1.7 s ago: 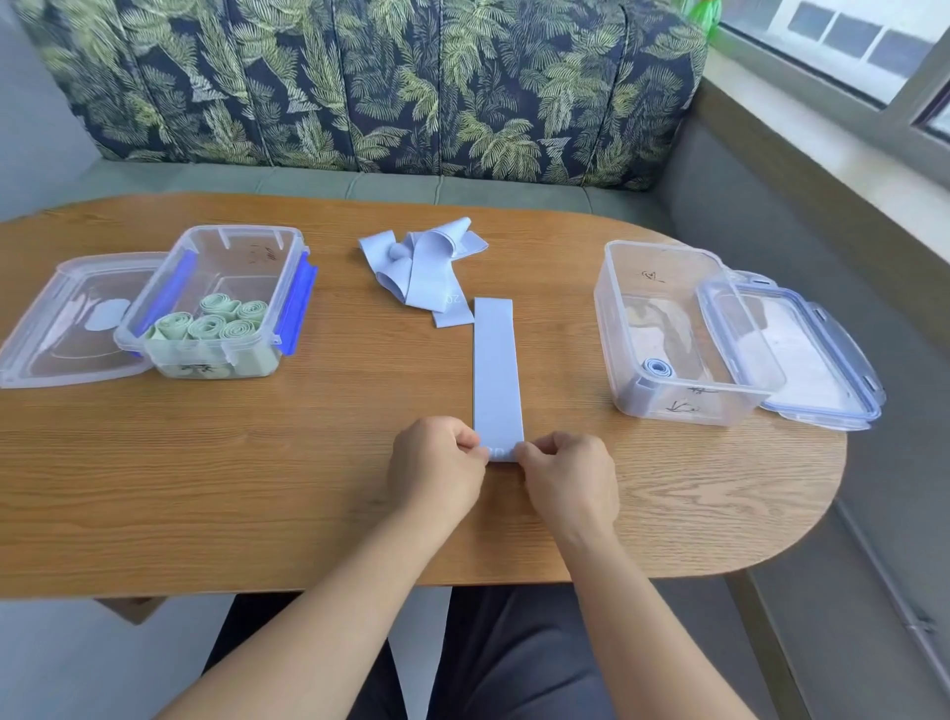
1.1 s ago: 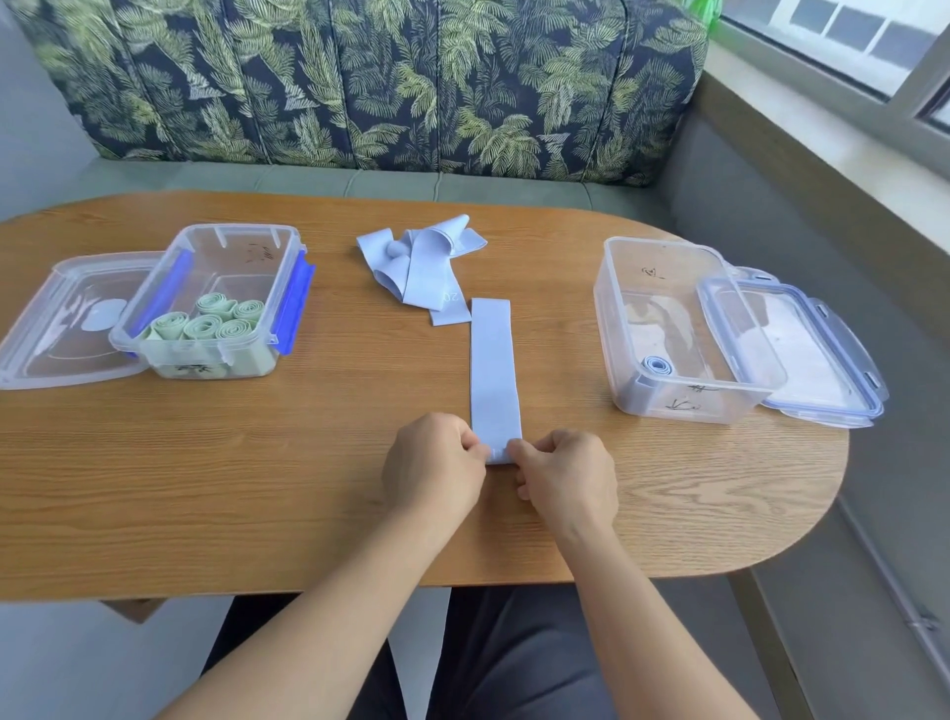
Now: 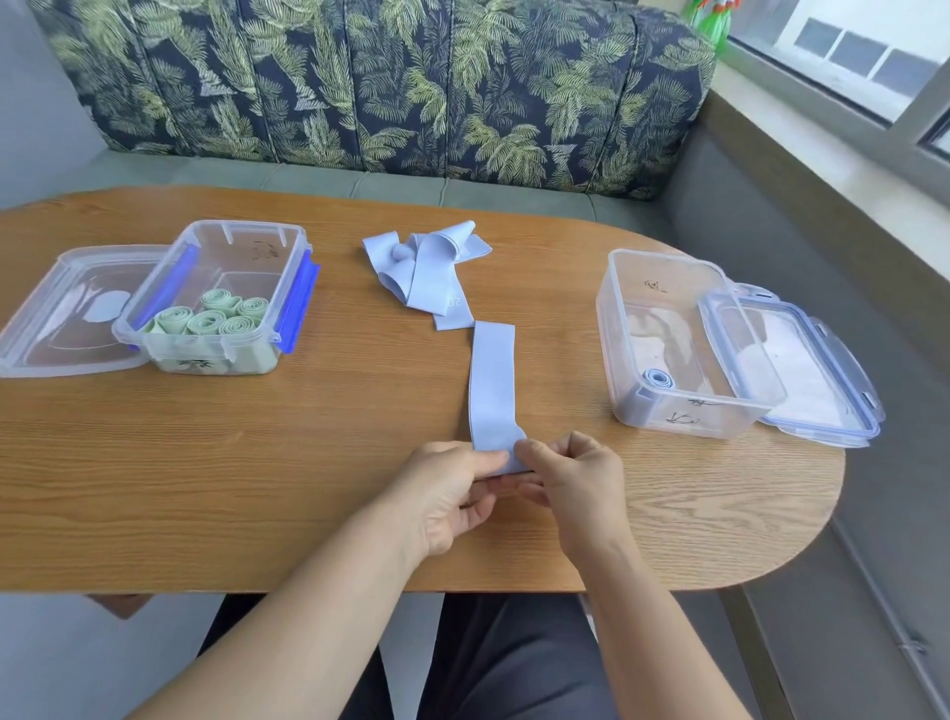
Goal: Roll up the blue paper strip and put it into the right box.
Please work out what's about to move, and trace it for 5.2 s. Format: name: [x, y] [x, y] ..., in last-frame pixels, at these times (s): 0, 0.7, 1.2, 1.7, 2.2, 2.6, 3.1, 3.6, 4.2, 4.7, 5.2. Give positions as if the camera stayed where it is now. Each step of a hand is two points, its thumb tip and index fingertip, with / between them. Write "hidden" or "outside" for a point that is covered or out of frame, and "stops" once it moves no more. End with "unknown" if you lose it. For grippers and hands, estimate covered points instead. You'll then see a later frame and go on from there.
blue paper strip: [493, 401] [495, 405] [488, 419] [487, 419] [485, 426] [487, 428] [484, 434] [475, 434] [486, 439] [491, 428] [501, 395]
left hand: [511, 460]/[515, 452] [498, 435]/[501, 451] [492, 445]/[496, 436] [485, 425]/[482, 452] [481, 440]/[480, 441] [484, 420]/[484, 447] [475, 440]/[490, 422] [465, 412]/[479, 421] [477, 429]/[475, 415] [482, 413]/[478, 405] [481, 367]/[472, 368]
right hand: [519, 447]/[548, 460] [507, 448]/[509, 462] [506, 435]/[499, 465] [501, 451]/[499, 457] [510, 433]/[505, 455] [501, 449]/[498, 454] [493, 444]/[500, 461] [481, 444]/[484, 449] [499, 425]/[496, 471] [506, 434]/[501, 448] [512, 391]/[510, 410]

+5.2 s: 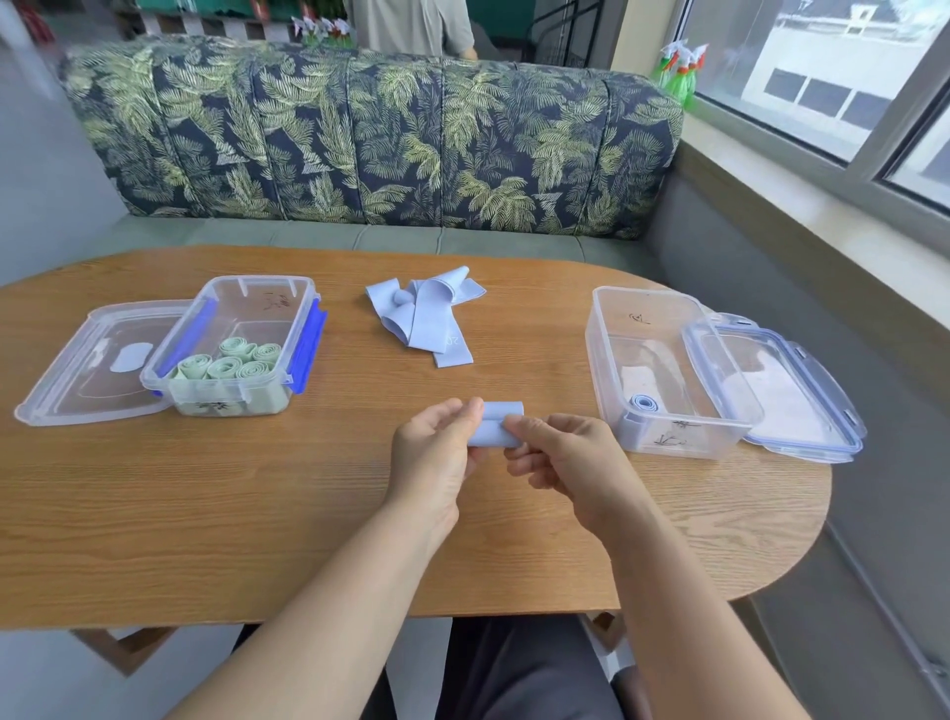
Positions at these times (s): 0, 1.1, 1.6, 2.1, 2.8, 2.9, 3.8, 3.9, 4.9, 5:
blue paper strip: [496, 423] [501, 421] [504, 409] [500, 397] [489, 401] [489, 404] [497, 404] [497, 407] [480, 406] [482, 405]
left hand: [476, 398]/[469, 400] [489, 386]/[496, 421] [498, 410]/[507, 400] [497, 398]/[513, 396] [493, 397]/[509, 396] [494, 406]/[507, 396] [492, 384]/[514, 405] [489, 387]/[511, 407] [462, 400]/[477, 378] [466, 396]/[477, 381]
right hand: [506, 418]/[505, 437] [509, 404]/[502, 420] [521, 387]/[512, 429] [511, 397]/[519, 429] [503, 407]/[513, 428] [504, 403]/[520, 430] [504, 399]/[500, 395] [502, 406]/[500, 401] [493, 425]/[504, 385] [496, 412]/[509, 381]

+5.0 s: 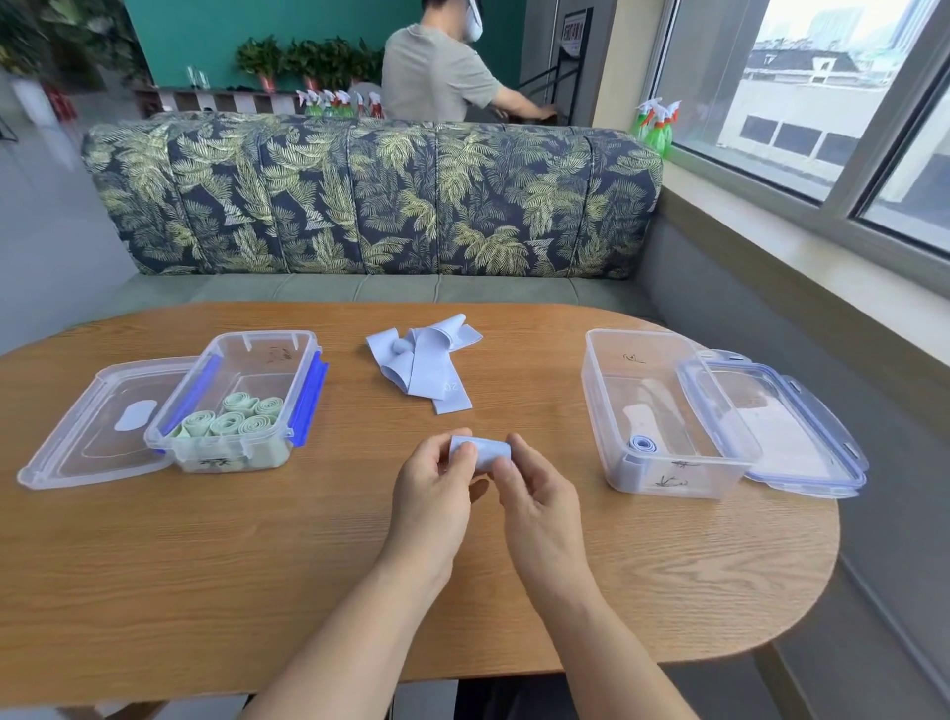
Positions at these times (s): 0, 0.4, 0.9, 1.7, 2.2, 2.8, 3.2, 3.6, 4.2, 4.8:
blue paper strip: [481, 453] [495, 469] [565, 442] [693, 438] [681, 451] [662, 470] [663, 469] [659, 471] [654, 466] [654, 466]
left hand: [465, 444]/[475, 430] [483, 454]/[496, 452] [555, 427]/[567, 434] [644, 438]/[634, 431] [631, 448]/[642, 453] [641, 451]/[647, 433] [634, 441]/[611, 389] [626, 448]/[625, 421] [636, 438]/[637, 426] [658, 448]/[638, 429]
right hand: [495, 460]/[507, 427] [510, 459]/[506, 459] [588, 446]/[588, 423] [716, 435]/[703, 424] [695, 439]/[691, 437] [642, 454]/[667, 455] [641, 455]/[669, 454] [637, 457]/[664, 457] [655, 448]/[661, 454] [655, 443]/[657, 453]

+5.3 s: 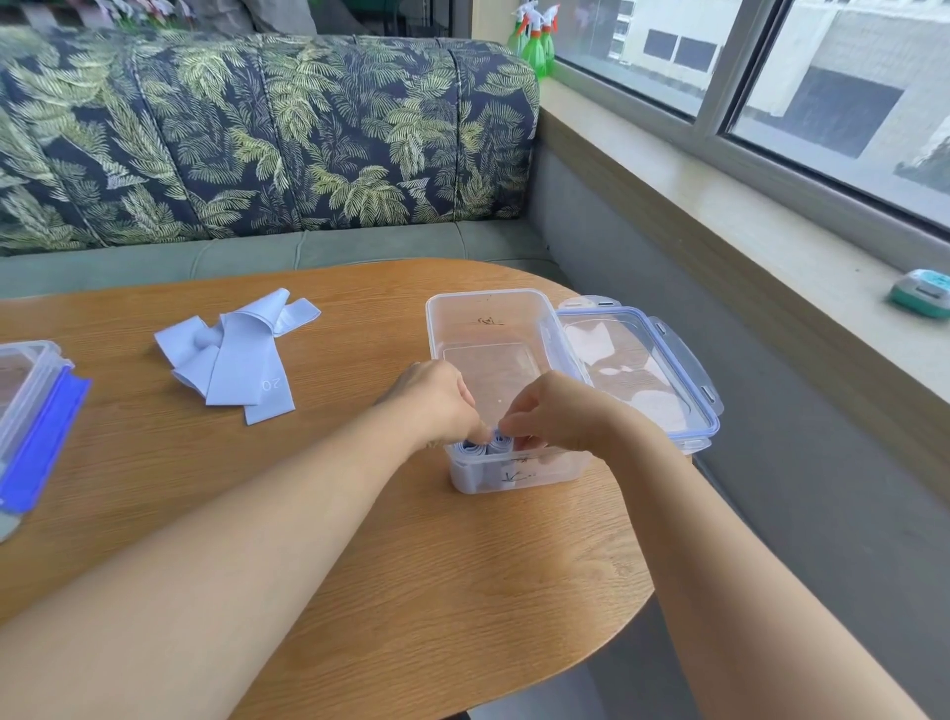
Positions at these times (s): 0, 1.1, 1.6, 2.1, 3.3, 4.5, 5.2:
blue paper strip: [500, 453] [507, 453] [512, 447] [510, 450] [524, 446] [505, 442] [512, 442]
left hand: [496, 437]/[475, 414] [500, 450]/[476, 424] [499, 428]/[482, 412] [502, 447]/[482, 419] [391, 416]/[381, 398] [321, 489]/[314, 468] [318, 493]/[312, 473]
right hand: [502, 425]/[504, 436] [512, 442]/[508, 446] [524, 439]/[512, 437] [511, 447]/[517, 433] [526, 419]/[527, 424] [513, 427]/[526, 429] [533, 415]/[529, 428]

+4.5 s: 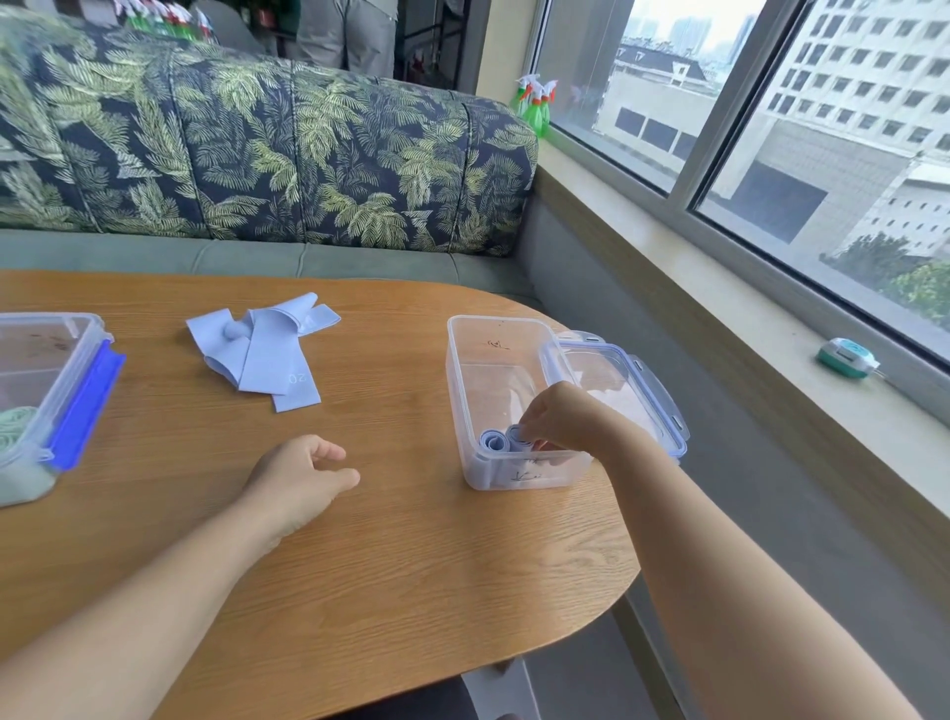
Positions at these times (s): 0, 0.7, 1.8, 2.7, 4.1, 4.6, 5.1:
blue paper strip: [272, 346] [272, 346] [272, 346] [262, 342] [272, 473] [319, 458] [306, 465]
left hand: [354, 472]/[346, 453] [349, 476]/[342, 458] [318, 501]/[314, 481] [211, 551]/[209, 445] [267, 486]/[287, 496] [296, 501]/[318, 498] [283, 500]/[268, 467]
right hand: [524, 432]/[532, 436] [541, 423]/[537, 434] [531, 372]/[522, 390] [262, 396]/[261, 390] [320, 464]/[299, 534] [357, 383]/[350, 365] [378, 416]/[382, 395]

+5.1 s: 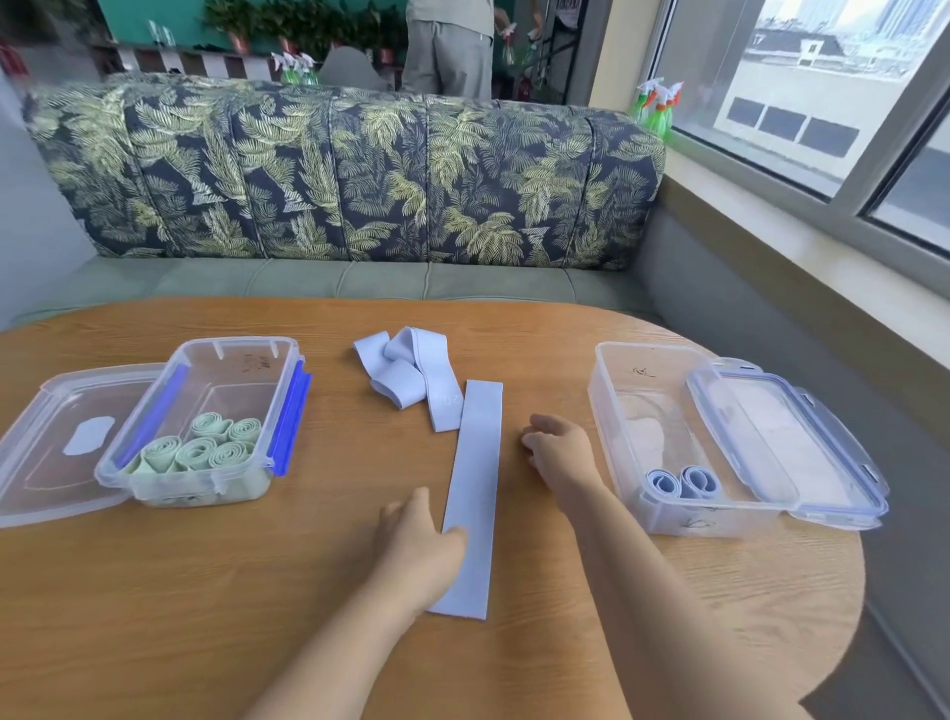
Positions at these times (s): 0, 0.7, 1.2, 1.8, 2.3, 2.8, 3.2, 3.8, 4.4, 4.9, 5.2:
blue paper strip: [473, 490] [497, 500] [498, 514] stops
left hand: [456, 524]/[435, 487] [458, 547]/[461, 513] [502, 629]/[501, 614] [506, 609]/[504, 617] [494, 593]/[495, 605] [511, 618]/[510, 618] [511, 613]/[509, 609] stops
right hand: [530, 444]/[529, 421] [545, 546]/[535, 512] [521, 618]/[521, 618] [520, 615]/[518, 614] [522, 605]/[542, 610] [521, 605]/[546, 604] [517, 618]/[516, 602] [531, 616]/[534, 621] [526, 611]/[542, 618] [530, 606]/[544, 611] [531, 610]/[535, 607]

